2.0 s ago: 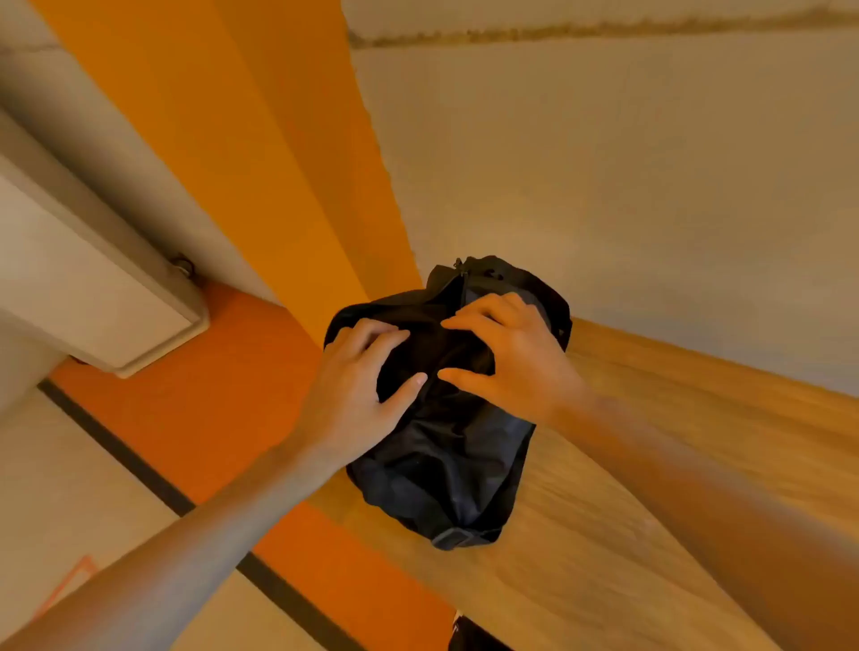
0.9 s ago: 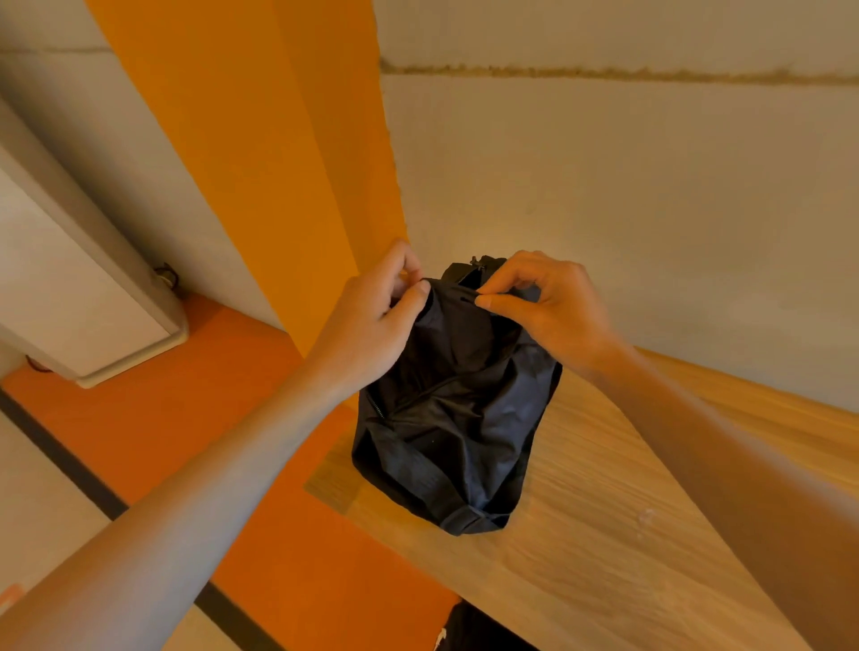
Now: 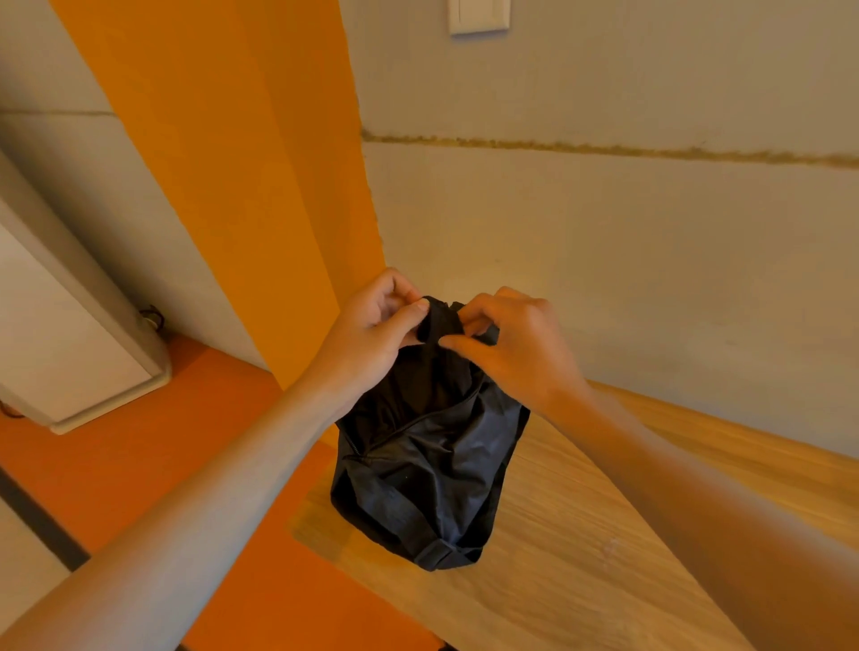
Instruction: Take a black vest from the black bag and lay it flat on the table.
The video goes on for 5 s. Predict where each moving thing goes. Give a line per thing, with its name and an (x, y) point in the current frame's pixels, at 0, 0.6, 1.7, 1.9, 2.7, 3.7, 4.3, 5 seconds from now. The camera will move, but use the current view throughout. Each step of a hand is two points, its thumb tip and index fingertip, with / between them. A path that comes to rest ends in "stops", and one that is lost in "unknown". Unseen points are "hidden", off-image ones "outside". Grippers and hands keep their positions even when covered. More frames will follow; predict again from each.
black vest: (423, 369) (499, 276) outside outside outside outside (829, 295) outside
left hand: (425, 301)/(424, 312) (485, 255)/(484, 267) outside outside outside unknown
right hand: (443, 340)/(454, 325) (604, 141)/(592, 154) unknown

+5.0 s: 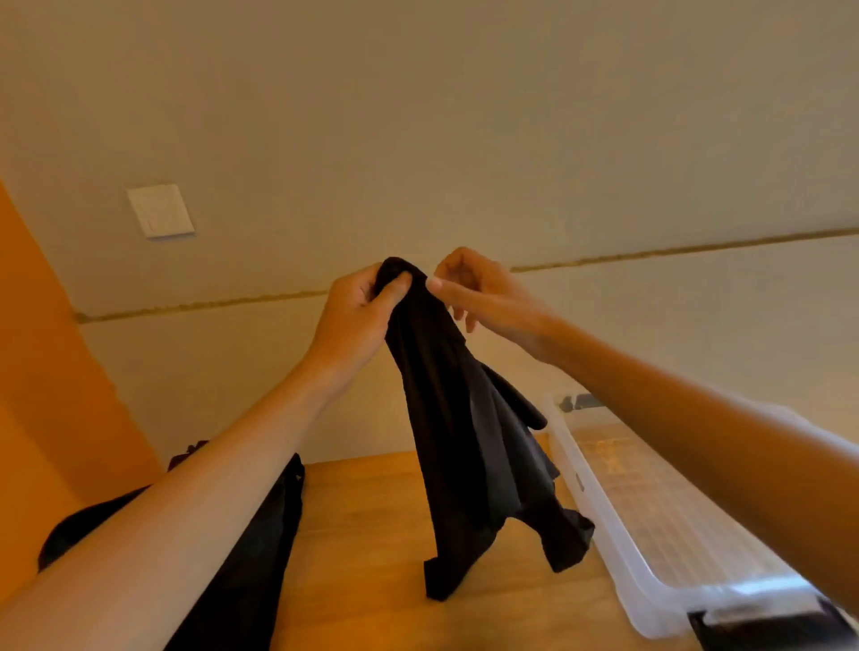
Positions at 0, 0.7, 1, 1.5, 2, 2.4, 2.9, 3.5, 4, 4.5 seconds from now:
black vest: (470, 430) (361, 442) (341, 439) (445, 462) (441, 465) (407, 470) (400, 493) (435, 481) (424, 457) (421, 470)
left hand: (406, 272)/(420, 286) (373, 261)/(351, 307) (301, 267)/(308, 282) (424, 343)/(428, 320) (401, 293)/(419, 292) (345, 302)/(363, 294) (295, 383)/(313, 392) (352, 409)/(350, 399) (289, 344)/(300, 352) (268, 340)/(279, 357)
right hand: (423, 283)/(432, 285) (382, 390)/(398, 364) (401, 386)/(405, 398) (416, 313)/(424, 316) (492, 365)/(491, 355) (444, 417)/(431, 487) (476, 353)/(457, 348) (514, 309)/(505, 308) (518, 297)/(517, 282) (510, 308)/(495, 289)

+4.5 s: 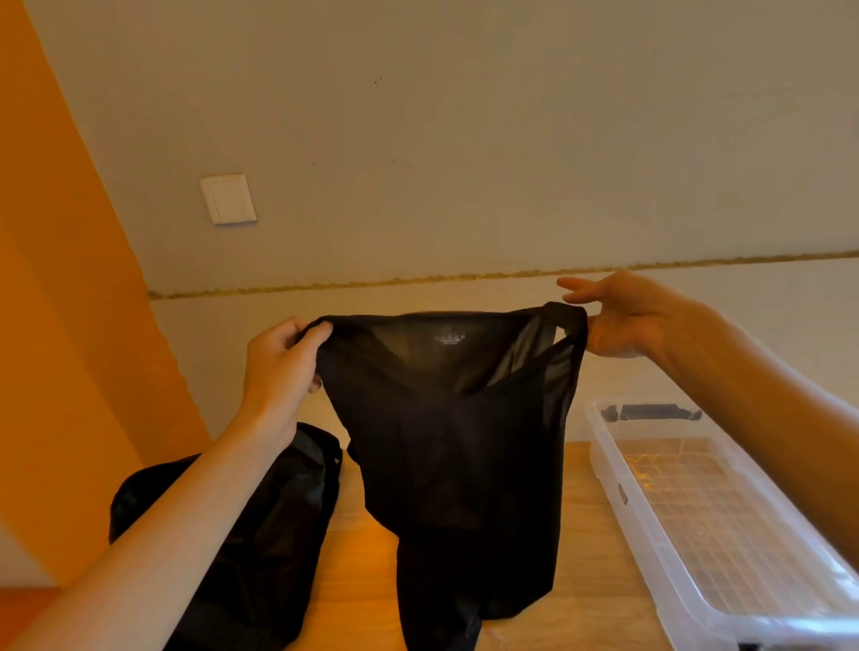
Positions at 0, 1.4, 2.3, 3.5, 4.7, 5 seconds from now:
black vest: (463, 463) (473, 374) (443, 356) (463, 486) (475, 559) (462, 574)
left hand: (324, 324)/(333, 341) (277, 119)/(282, 129) (183, 50)/(186, 58) (318, 247)/(321, 255) (412, 422)/(406, 416) (444, 501)/(422, 466)
right hand: (563, 308)/(548, 288) (616, 92)/(609, 118) outside/(627, 54) (567, 240)/(568, 269) (496, 411)/(512, 407) (470, 482)/(492, 454)

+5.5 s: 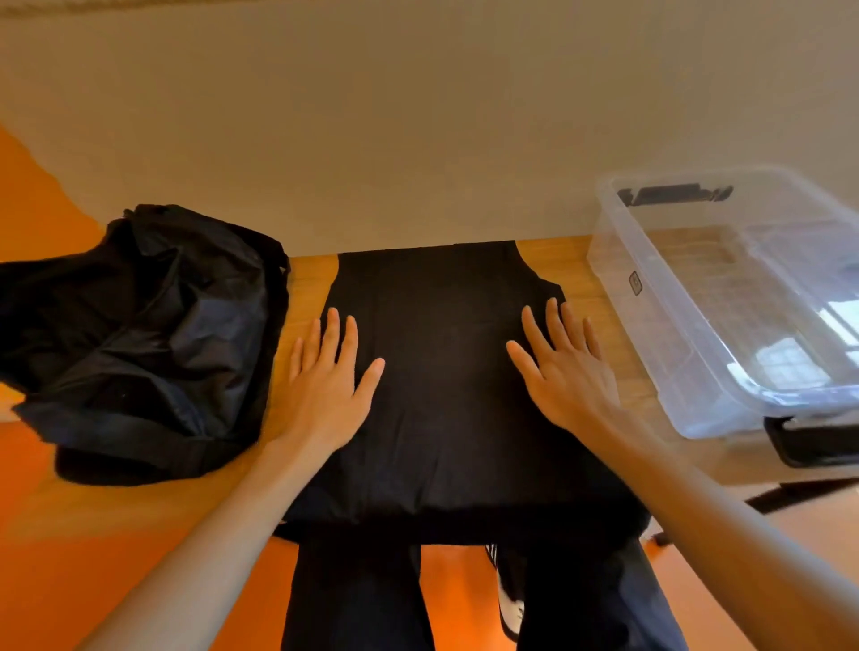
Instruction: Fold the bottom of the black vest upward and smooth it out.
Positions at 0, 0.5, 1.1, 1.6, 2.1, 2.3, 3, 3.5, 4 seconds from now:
black vest: (450, 396) (453, 402) (458, 410) (461, 445) (468, 458) (474, 453) (471, 475) (460, 487) (460, 490)
left hand: (380, 355)/(350, 316) (378, 473)/(361, 404) (326, 538)/(304, 517) (316, 541)/(315, 532) (295, 553)/(307, 526) (354, 531)/(347, 496) (310, 628)/(315, 596) outside/(287, 595) outside
right hand: (514, 342)/(531, 304) (534, 436)/(539, 374) (609, 522)/(640, 524) (661, 564)/(663, 579) (670, 560)/(669, 567) (667, 554)/(664, 563) (671, 545)/(680, 526) (644, 612)/(659, 556) (693, 604)/(673, 638)

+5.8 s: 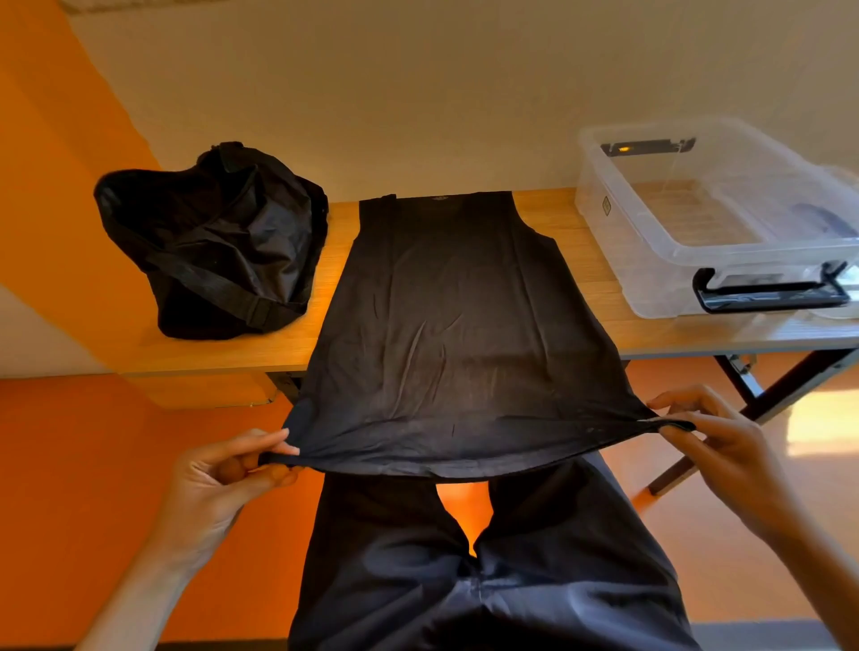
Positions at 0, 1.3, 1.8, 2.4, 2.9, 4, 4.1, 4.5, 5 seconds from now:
black vest: (456, 342) (446, 278) (445, 273) (450, 270) (453, 269) (445, 268) (445, 266) (443, 258) (455, 256)
left hand: (292, 482)/(288, 440) (309, 240)/(309, 250) (322, 213)/(317, 225) (341, 206)/(333, 218) (339, 207)/(331, 214) (341, 214)/(340, 217) (333, 207)/(332, 209) (378, 217)/(362, 203) (369, 274)/(345, 259)
right hand: (674, 429)/(657, 425) (592, 238)/(588, 266) (564, 213)/(567, 237) (560, 205)/(563, 227) (552, 194)/(558, 215) (442, 217)/(454, 200) (452, 214)/(470, 193) (483, 217)/(500, 199) (502, 218)/(524, 203)

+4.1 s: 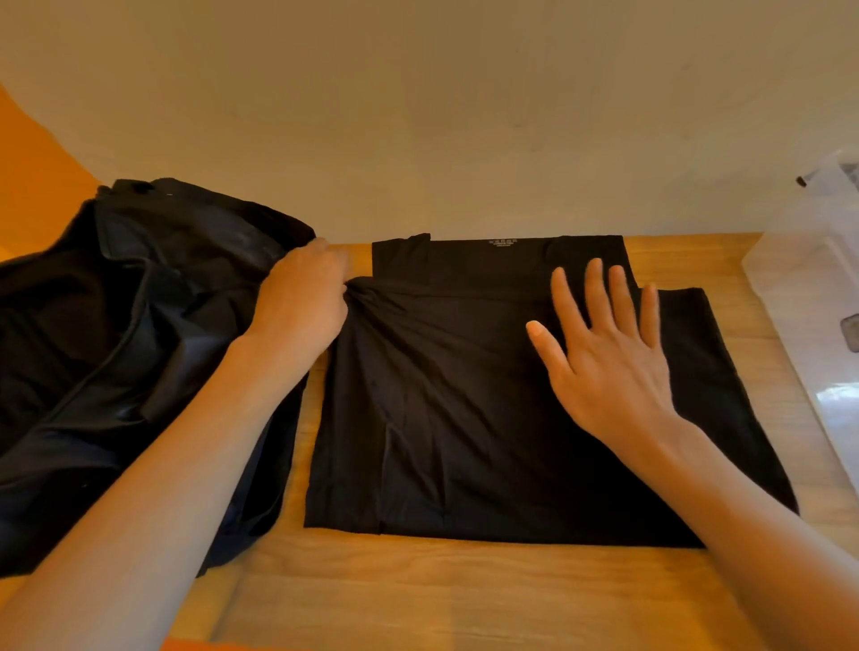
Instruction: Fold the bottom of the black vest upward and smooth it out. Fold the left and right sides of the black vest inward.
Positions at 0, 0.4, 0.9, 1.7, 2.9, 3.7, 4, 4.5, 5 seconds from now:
black vest: (517, 403) (516, 397) (539, 404) (528, 397) (520, 402) (522, 402) (534, 404) (553, 409) (559, 415)
left hand: (331, 274)/(328, 283) (404, 316)/(378, 278) (388, 469)/(347, 396) (399, 518)/(408, 451) (450, 419)/(404, 346) (425, 327)/(399, 280) (386, 414)/(363, 356) (349, 514)/(335, 504) (344, 511)/(326, 496)
right hand: (538, 320)/(566, 264) (594, 329)/(619, 277) (625, 324)/(657, 278) (599, 280)/(603, 288) (576, 344)/(594, 289) (609, 337)/(626, 281) (672, 337)/(689, 292) (422, 499)/(438, 424) (434, 504)/(444, 423)

